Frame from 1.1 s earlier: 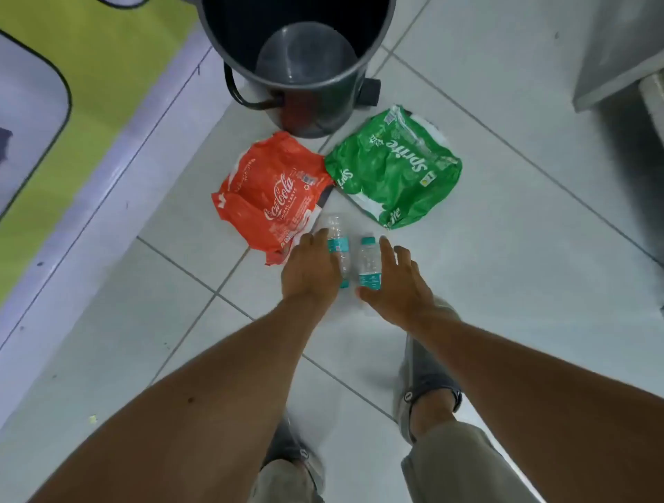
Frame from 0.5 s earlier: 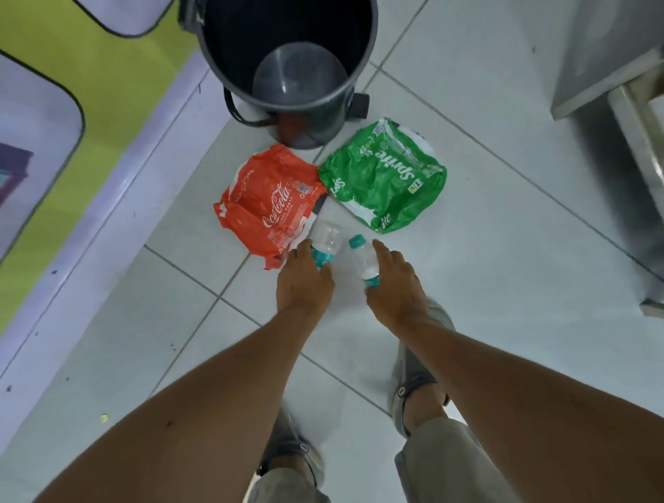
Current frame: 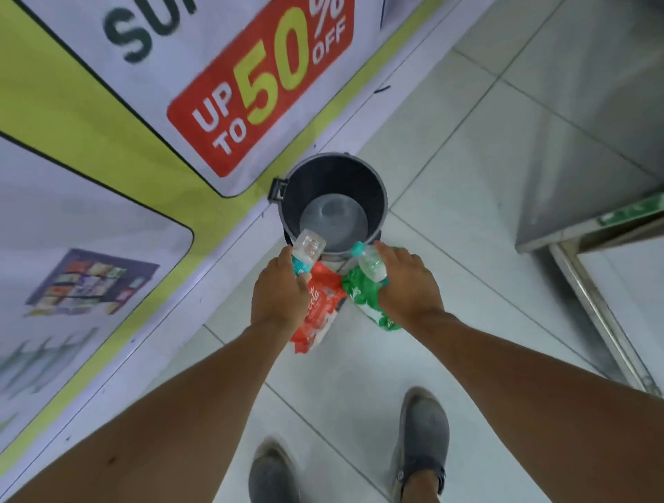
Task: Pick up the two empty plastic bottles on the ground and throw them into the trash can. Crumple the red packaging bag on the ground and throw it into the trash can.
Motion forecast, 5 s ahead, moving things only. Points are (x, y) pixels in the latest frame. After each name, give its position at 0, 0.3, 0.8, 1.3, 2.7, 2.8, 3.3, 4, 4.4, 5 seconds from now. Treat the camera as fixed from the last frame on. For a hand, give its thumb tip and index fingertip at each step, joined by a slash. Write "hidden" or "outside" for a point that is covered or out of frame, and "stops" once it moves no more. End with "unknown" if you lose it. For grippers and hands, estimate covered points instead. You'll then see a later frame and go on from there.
small clear plastic bottle with teal label: (306, 254) (301, 245) (304, 245) (328, 234) (325, 210) (325, 210) (325, 210) (325, 210) hidden hidden
small clear plastic bottle with teal label: (371, 264) (347, 235) (351, 236) (344, 223) (344, 223) (344, 223) (344, 223) (344, 223) hidden hidden
red Coca-Cola packaging bag: (320, 303) (320, 303) (320, 303) (320, 303) (300, 303) (299, 303) (299, 310) (285, 290) (322, 216) (338, 214)
left hand: (305, 271)/(291, 249) (302, 259)/(285, 241) (310, 255)/(288, 238) (330, 235)/(314, 217) (314, 325)/(288, 294) (309, 330)/(286, 298) (305, 342)/(285, 305) (277, 315)/(262, 281) (311, 231)/(305, 204) (315, 216)/(313, 216)
right hand: (385, 287)/(380, 241) (351, 255)/(357, 227) (346, 241)/(360, 216) (375, 276)/(385, 242) (306, 308)/(308, 274) (304, 311)/(307, 276) (305, 321)/(302, 290) (309, 301)/(300, 268) (350, 221)/(335, 187) (341, 230)/(341, 224)

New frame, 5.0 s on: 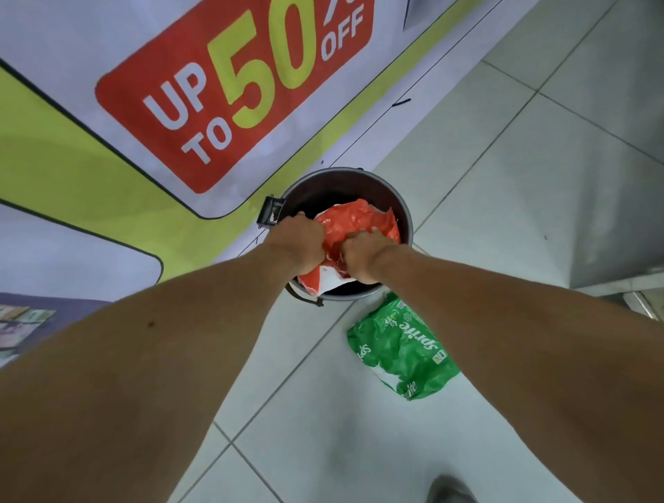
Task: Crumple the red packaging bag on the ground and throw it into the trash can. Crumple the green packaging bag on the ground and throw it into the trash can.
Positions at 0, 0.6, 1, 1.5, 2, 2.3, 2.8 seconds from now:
green Sprite packaging bag: (403, 347) (403, 347) (403, 347) (410, 340) (407, 366) (413, 348) (346, 210)
left hand: (315, 243)/(313, 243) (374, 359)/(383, 325) (400, 356)/(398, 313) (394, 361)/(390, 317) (381, 389)/(384, 344) (373, 380)/(377, 304) (322, 236)/(320, 193)
right hand: (349, 262)/(349, 254) (431, 348)/(421, 303) (410, 393)/(423, 330) (412, 380)/(413, 331) (438, 408)/(421, 365) (481, 418)/(441, 342) (387, 242)/(363, 205)

